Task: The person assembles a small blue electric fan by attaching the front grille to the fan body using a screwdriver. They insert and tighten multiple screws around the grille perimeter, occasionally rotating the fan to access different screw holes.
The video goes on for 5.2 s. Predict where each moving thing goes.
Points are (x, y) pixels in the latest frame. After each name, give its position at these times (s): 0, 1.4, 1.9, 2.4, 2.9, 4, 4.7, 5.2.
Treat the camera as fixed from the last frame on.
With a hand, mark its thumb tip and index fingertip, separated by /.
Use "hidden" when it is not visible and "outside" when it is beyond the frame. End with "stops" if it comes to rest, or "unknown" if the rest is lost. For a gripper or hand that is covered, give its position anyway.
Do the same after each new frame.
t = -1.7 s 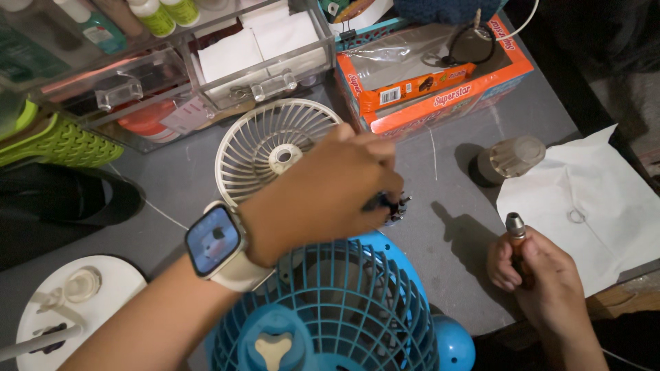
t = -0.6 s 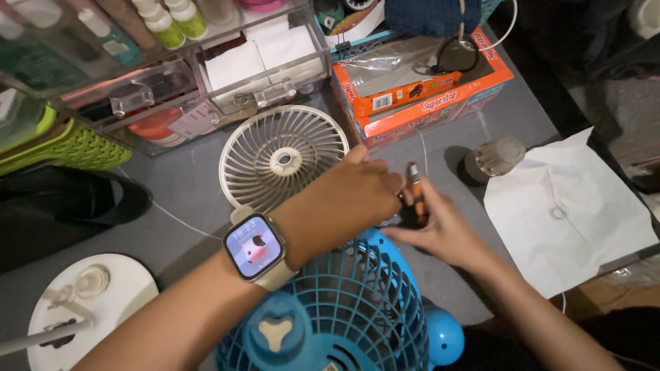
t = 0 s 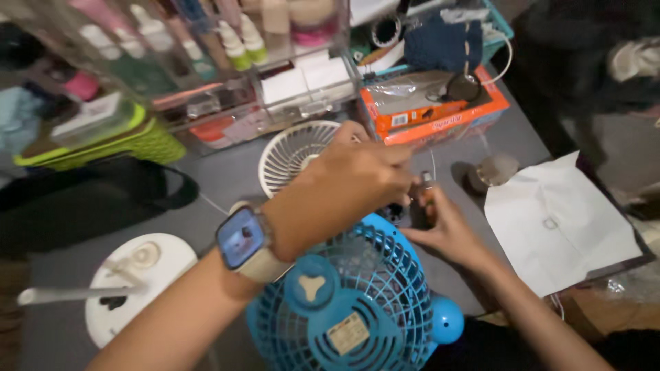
orange and black screwdriver handle: (428, 201) (229, 370) outside outside outside outside outside outside
left hand: (401, 202)/(398, 199) (262, 366)/(259, 343) (267, 365)/(260, 345) outside/(240, 368) outside outside outside outside
right hand: (399, 230)/(414, 197) outside/(228, 366) outside outside outside outside outside outside

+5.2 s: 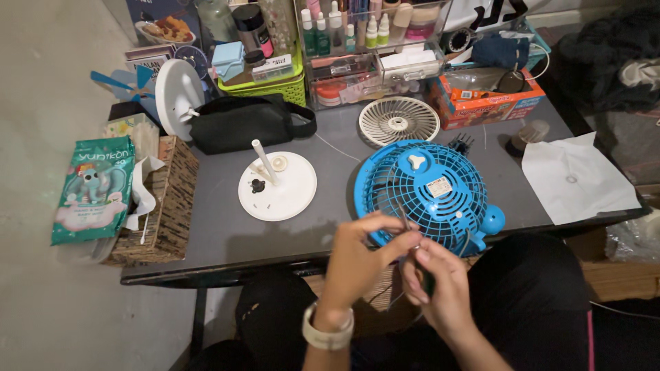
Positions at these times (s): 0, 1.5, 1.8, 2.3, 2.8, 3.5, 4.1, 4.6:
orange and black screwdriver handle: (424, 268) (366, 201) (365, 205) hidden hidden hidden hidden (369, 204)
metal screwdriver bit: (405, 222) (349, 211) (348, 212) hidden hidden hidden hidden hidden
left hand: (418, 237)/(417, 225) (369, 231)/(359, 214) (366, 230)/(358, 214) (362, 231)/(347, 210) (362, 230)/(363, 225) (358, 225)/(355, 211) (358, 227)/(353, 199) (363, 222)/(363, 199)
right hand: (424, 250)/(404, 252) (357, 217)/(354, 204) (358, 219)/(354, 205) (358, 233)/(356, 214) (366, 228)/(345, 223) (386, 210)/(352, 213) (381, 218)/(348, 215) (372, 229)/(367, 201)

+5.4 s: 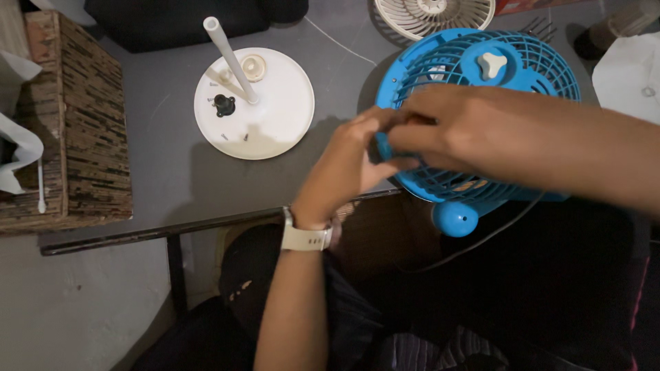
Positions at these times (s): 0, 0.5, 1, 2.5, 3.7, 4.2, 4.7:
orange and black screwdriver handle: hidden hidden hidden (428, 117) hidden hidden outside
left hand: (414, 160)/(412, 118) (414, 155)/(408, 117) (418, 154)/(409, 125) (384, 166)/(392, 148) (216, 136)/(211, 134) (214, 127)/(217, 123) (286, 91)/(286, 84)
right hand: (422, 163)/(401, 136) (425, 155)/(410, 130) (409, 154)/(398, 122) (412, 141)/(416, 112) unknown

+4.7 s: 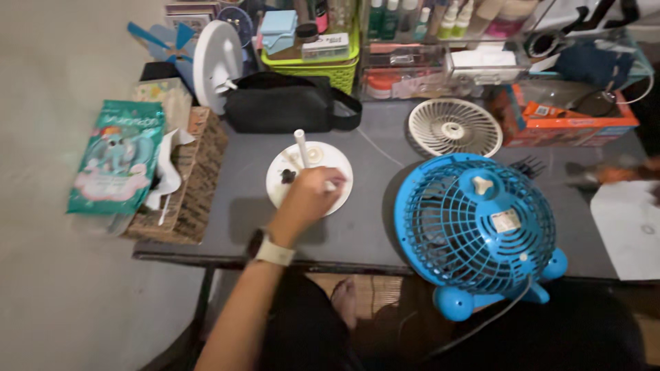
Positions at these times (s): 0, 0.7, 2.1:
orange and black screwdriver handle: (615, 175) (446, 145) (437, 152)
left hand: (339, 186)/(341, 181) (414, 181)/(415, 180) (413, 180)/(416, 178)
right hand: (609, 154)/(609, 137) (455, 155)/(455, 129) (446, 162)/(442, 137)

